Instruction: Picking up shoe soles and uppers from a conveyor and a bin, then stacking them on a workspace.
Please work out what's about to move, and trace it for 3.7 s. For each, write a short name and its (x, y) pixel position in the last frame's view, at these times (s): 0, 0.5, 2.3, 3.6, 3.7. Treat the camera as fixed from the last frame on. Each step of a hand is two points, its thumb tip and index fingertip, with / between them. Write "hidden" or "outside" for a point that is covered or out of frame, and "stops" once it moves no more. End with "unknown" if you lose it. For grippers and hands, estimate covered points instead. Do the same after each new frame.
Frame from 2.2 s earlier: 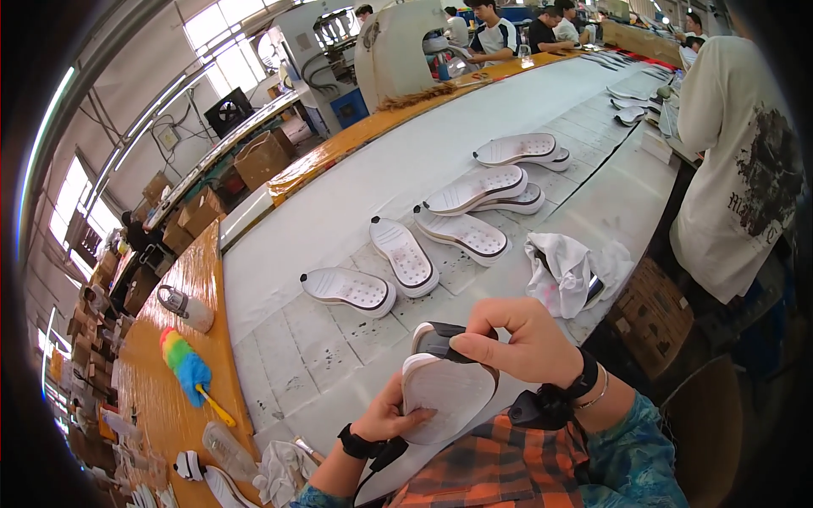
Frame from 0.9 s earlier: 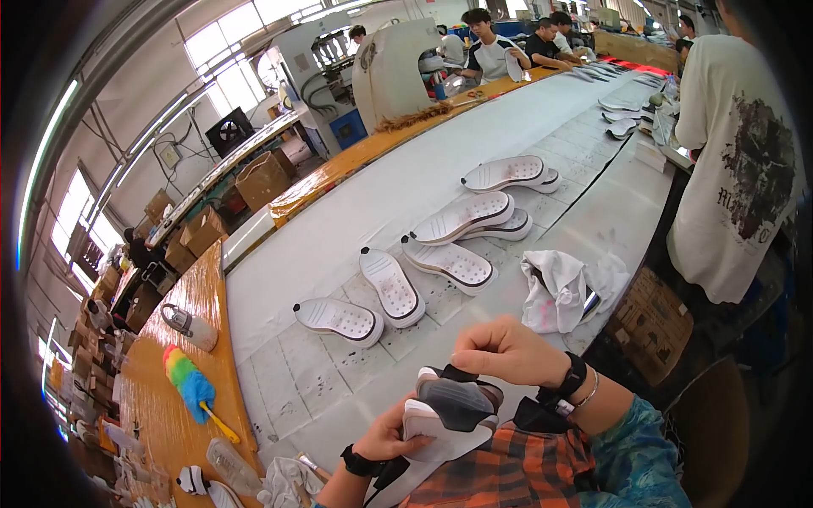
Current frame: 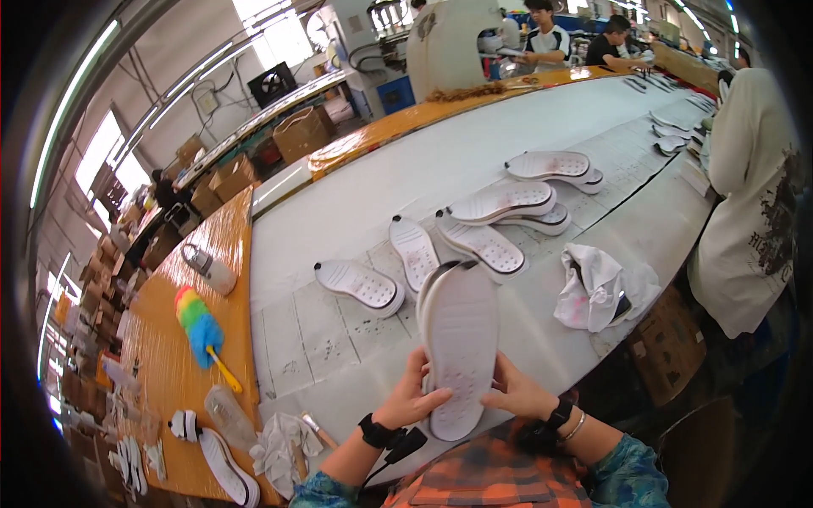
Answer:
pair of white and black shoe soles: (457, 349) (492, 345) (430, 345) (431, 378) (433, 378)
left hand: (445, 389)/(437, 345) (459, 393)/(463, 343) (422, 349)/(451, 344) (434, 357)/(467, 355) (435, 357)/(468, 355)
right hand: (483, 391)/(482, 346) (507, 359)/(487, 356) (460, 418)/(461, 348) (467, 393)/(469, 379) (468, 391)/(470, 377)

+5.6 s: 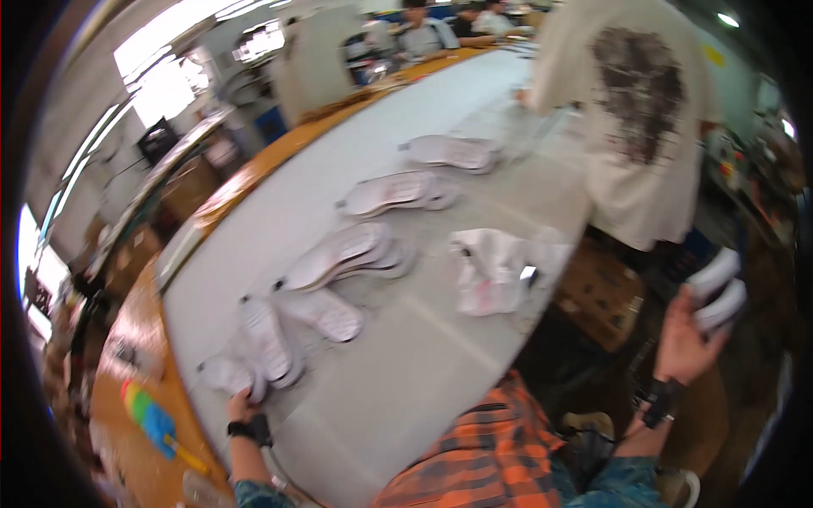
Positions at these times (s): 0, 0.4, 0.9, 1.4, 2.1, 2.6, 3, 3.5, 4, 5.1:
pair of white and black shoe soles: (252, 358) (272, 340) (281, 351) (313, 346) (350, 389) (364, 397) (363, 398) (361, 398) (363, 396) (367, 385)
left hand: (246, 388)/(245, 387) (272, 364)/(264, 357) (288, 382)/(289, 365) (304, 369)/(311, 365) (332, 369)/(362, 351) (346, 374)/(371, 358) (349, 376)/(375, 357) (352, 379)/(376, 359) (347, 375)/(371, 358) (360, 366)/(381, 345)
right hand: (716, 321)/(700, 293) (615, 304)/(591, 285) (509, 365)/(496, 354) (353, 363)/(356, 333) (435, 411)/(410, 391) (409, 408)/(411, 403) (418, 425)/(408, 406) (419, 392)/(416, 391) (421, 392)/(412, 385) (417, 429)/(406, 363)

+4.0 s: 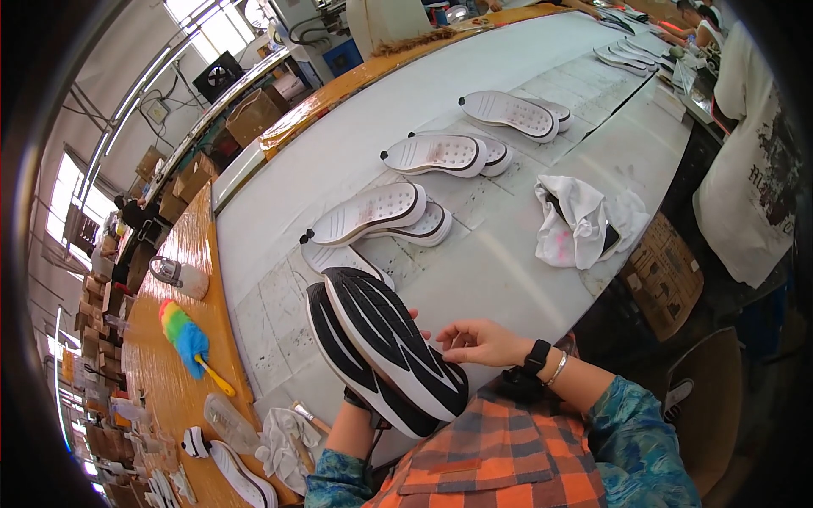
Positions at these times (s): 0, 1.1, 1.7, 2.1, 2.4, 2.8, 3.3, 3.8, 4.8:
pair of white and black shoe soles: (385, 351) (391, 340) (419, 344) (428, 317) (438, 323) (454, 336) (413, 284) (487, 296) hidden
white shoe sole with black trim: (367, 213) (367, 213) (367, 213) (367, 213) (367, 213) (367, 213) (367, 213) (367, 213) (335, 271)
left hand: (373, 325)/(402, 310) (388, 318)/(416, 299) (416, 346)/(415, 314) (428, 349)/(401, 293) (435, 355)/(415, 299) (445, 371)/(444, 318) (408, 314)/(363, 260) (452, 388)/(423, 288) (330, 295)/(337, 279)
right hand: (446, 358)/(439, 348) (430, 398)/(436, 325) (442, 354)/(436, 319) (485, 286)/(478, 258) (489, 273)/(488, 279) (474, 270)/(478, 273) (476, 315)/(465, 281) (525, 317)/(496, 300) (605, 288)/(582, 287)

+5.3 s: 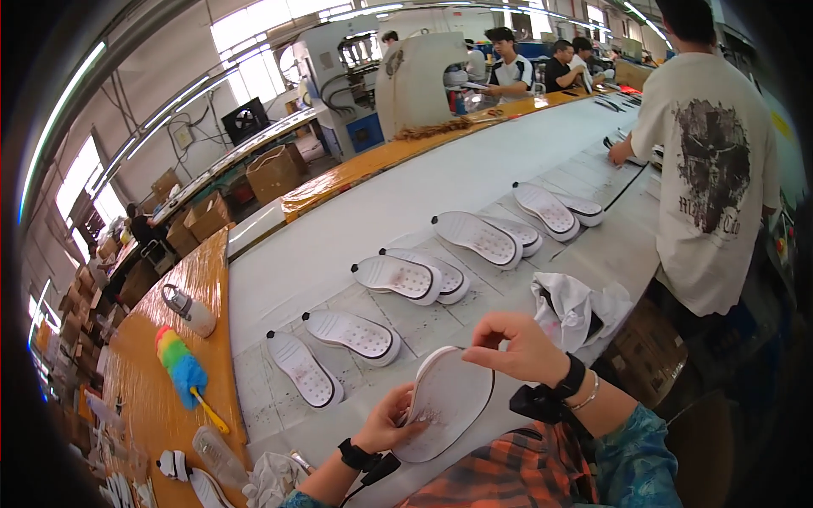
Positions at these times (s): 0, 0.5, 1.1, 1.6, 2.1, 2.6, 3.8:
white shoe sole with black trim: (445, 404) (425, 417) stops
white shoe sole with black trim: (304, 368) (304, 368) (313, 346) (460, 392) (423, 350) (451, 363) (421, 403)
white shoe sole with black trim: (352, 335) (352, 335) (352, 335) (352, 335) (352, 335) (352, 335) (399, 365)
left hand: (424, 427)/(418, 382) (394, 392)/(370, 361) (332, 382)/(323, 358) (414, 433)/(415, 393) (418, 407)/(406, 360) (393, 379)/(367, 355) (377, 434)/(385, 399)
right hand: (476, 345)/(474, 337) (532, 315)/(525, 315) (497, 372)/(491, 372) (491, 343)/(489, 340) (479, 367)/(460, 353) (493, 407)/(483, 386) (477, 338)/(470, 320)

